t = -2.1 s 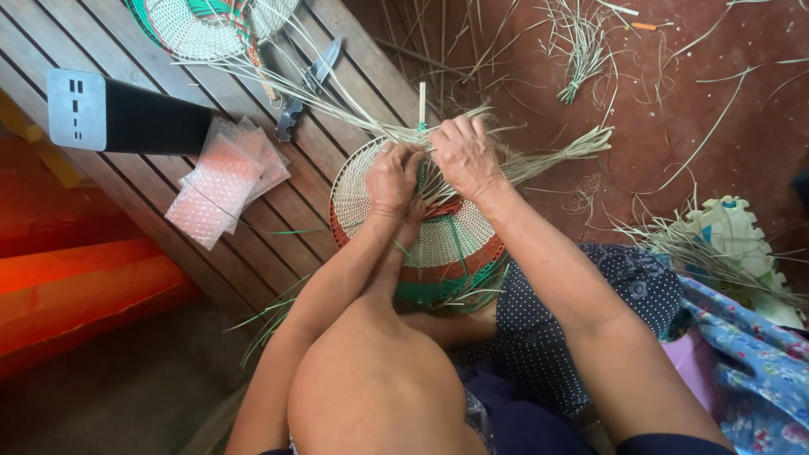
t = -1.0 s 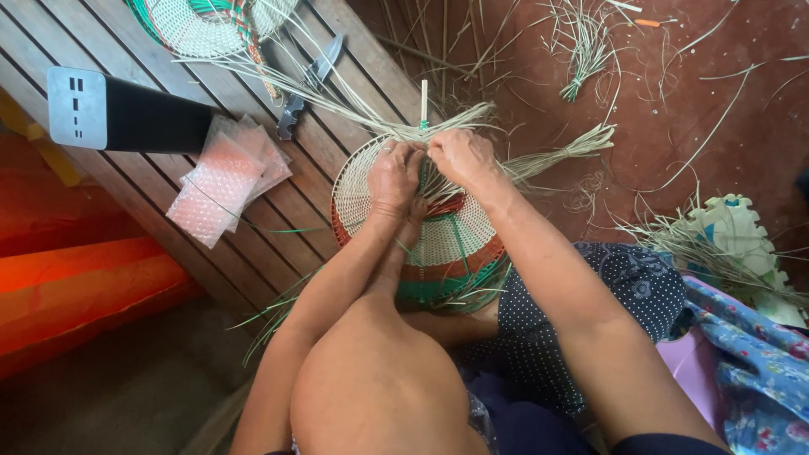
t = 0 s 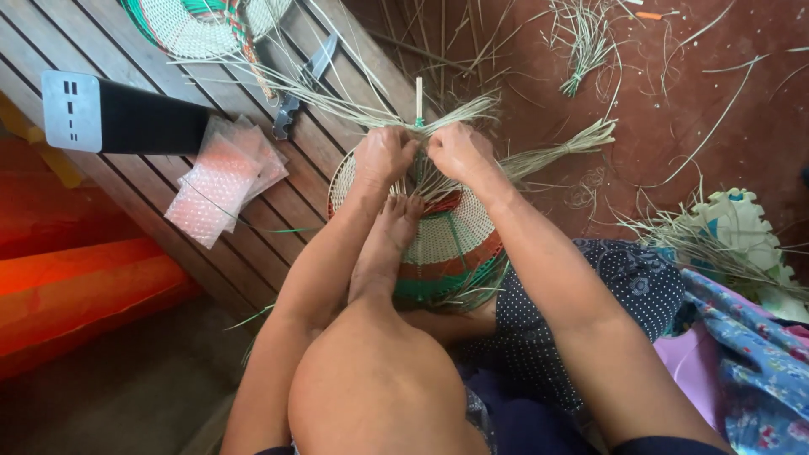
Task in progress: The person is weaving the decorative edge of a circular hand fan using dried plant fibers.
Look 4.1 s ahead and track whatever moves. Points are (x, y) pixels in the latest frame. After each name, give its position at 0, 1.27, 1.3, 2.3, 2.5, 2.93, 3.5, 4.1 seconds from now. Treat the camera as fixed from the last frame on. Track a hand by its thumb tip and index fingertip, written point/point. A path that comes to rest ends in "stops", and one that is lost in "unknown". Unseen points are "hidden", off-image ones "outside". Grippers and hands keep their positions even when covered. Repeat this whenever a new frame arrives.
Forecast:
left hand: (418, 145)/(408, 148) (417, 143)/(411, 146) (418, 143)/(411, 146) (418, 140)/(419, 140) (417, 139)/(417, 140) (420, 142)/(417, 143) (420, 138)/(414, 141) (398, 157)/(390, 158)
right hand: (432, 146)/(430, 155) (424, 143)/(416, 130) (422, 142)/(416, 131) (435, 149)/(431, 145) (437, 148)/(434, 145) (437, 154)/(427, 135) (424, 144)/(422, 144) (421, 143)/(422, 139)

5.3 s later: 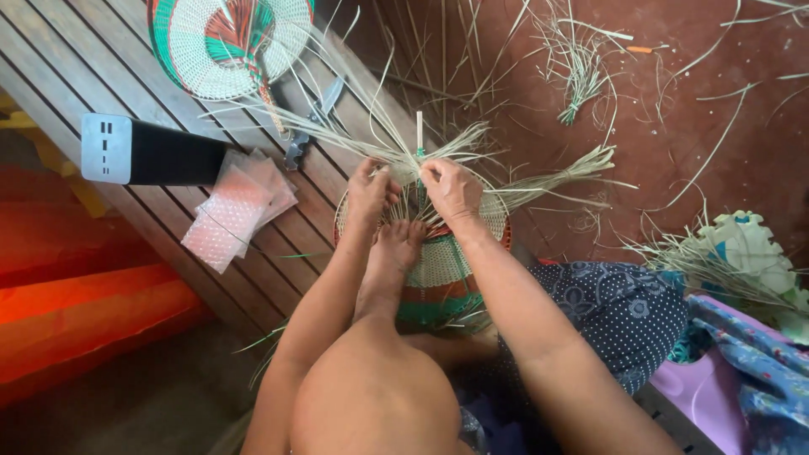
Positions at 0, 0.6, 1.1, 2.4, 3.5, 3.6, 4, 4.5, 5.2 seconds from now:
left hand: (385, 169)/(383, 159) (416, 174)/(412, 180) (415, 163)/(411, 169) (424, 168)/(422, 161) (423, 169)/(419, 166) stops
right hand: (421, 171)/(423, 172) (422, 172)/(425, 172) (424, 170)/(420, 171) (428, 168)/(433, 173) (457, 170)/(453, 173) (451, 164)/(447, 166) (426, 165)/(422, 178) (428, 167)/(426, 170) (411, 115)/(407, 122)

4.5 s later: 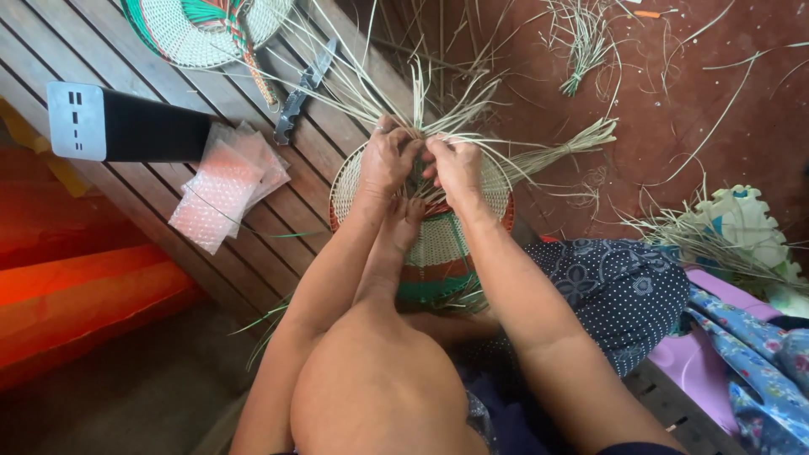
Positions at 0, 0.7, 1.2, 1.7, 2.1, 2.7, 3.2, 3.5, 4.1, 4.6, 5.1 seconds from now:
left hand: (425, 144)/(419, 141) (427, 145)/(414, 140) (424, 136)/(416, 135) (424, 132)/(415, 129) (424, 129)/(417, 127) (426, 129)/(414, 130) (425, 125)/(419, 123) (380, 108)/(380, 113) (406, 140)/(404, 142) (408, 139)/(405, 149) (430, 127)/(427, 133)
right hand: (430, 142)/(427, 146) (414, 84)/(408, 92) (439, 115)/(427, 97) (441, 129)/(429, 128) (433, 125)/(439, 136) (426, 142)/(422, 141) (420, 144)/(426, 146) (419, 140)/(424, 146) (422, 136)/(423, 142) (421, 138)/(423, 139) (421, 140)/(421, 148)

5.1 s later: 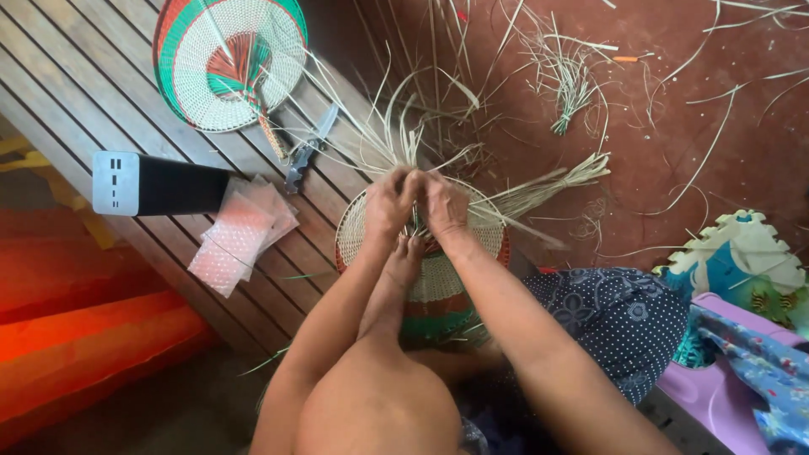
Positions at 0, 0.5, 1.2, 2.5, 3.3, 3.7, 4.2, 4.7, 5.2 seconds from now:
left hand: (421, 174)/(419, 178) (335, 117)/(311, 102) (422, 181)/(420, 177) (419, 182)/(419, 177) (419, 167)/(413, 166) (380, 183)/(378, 183) (399, 167)/(395, 166) (399, 166)/(398, 172) (394, 178)/(393, 177)
right hand: (415, 185)/(416, 192) (413, 175)/(411, 178) (422, 171)/(424, 186) (435, 183)/(425, 169) (417, 174)/(416, 174) stops

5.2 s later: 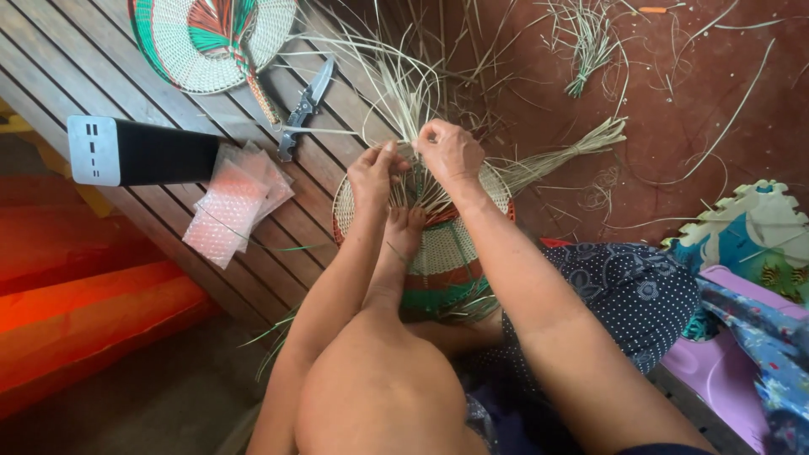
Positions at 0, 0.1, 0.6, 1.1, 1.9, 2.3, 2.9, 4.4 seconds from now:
unfinished round woven fan with loose fibers: (425, 222) (424, 222) (427, 222) (427, 220) (426, 220) (427, 221) (427, 220) (472, 225)
left hand: (393, 145)/(392, 143) (397, 147)/(396, 143) (461, 111)/(461, 105) (404, 129)/(399, 129) (424, 143)/(422, 131) (423, 138)/(410, 136) (428, 141)/(427, 134) (442, 133)/(445, 121)
right hand: (418, 140)/(416, 142) (416, 139)/(414, 139) (432, 141)/(442, 137) (417, 137)/(424, 148) (427, 125)/(425, 136) (422, 128)/(426, 138) (439, 133)/(438, 142) (548, 153)/(543, 158)

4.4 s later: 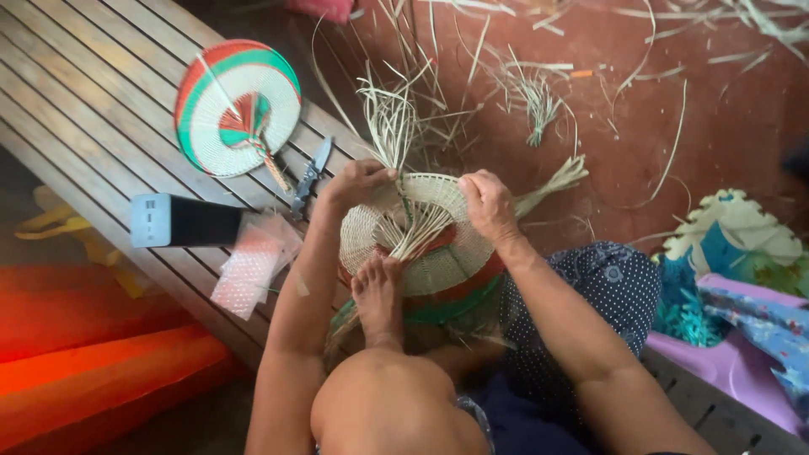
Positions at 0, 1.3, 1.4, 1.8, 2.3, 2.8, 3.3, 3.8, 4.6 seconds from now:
unfinished round woven fan with loose fibers: (423, 249) (748, 245) (752, 273) outside outside outside outside outside outside
left hand: (384, 185)/(385, 177) (600, 150)/(537, 188) (628, 164)/(589, 200) (628, 369)/(608, 367) outside (614, 453)/(597, 449) (600, 431)/(565, 437) outside (581, 414)/(556, 420)

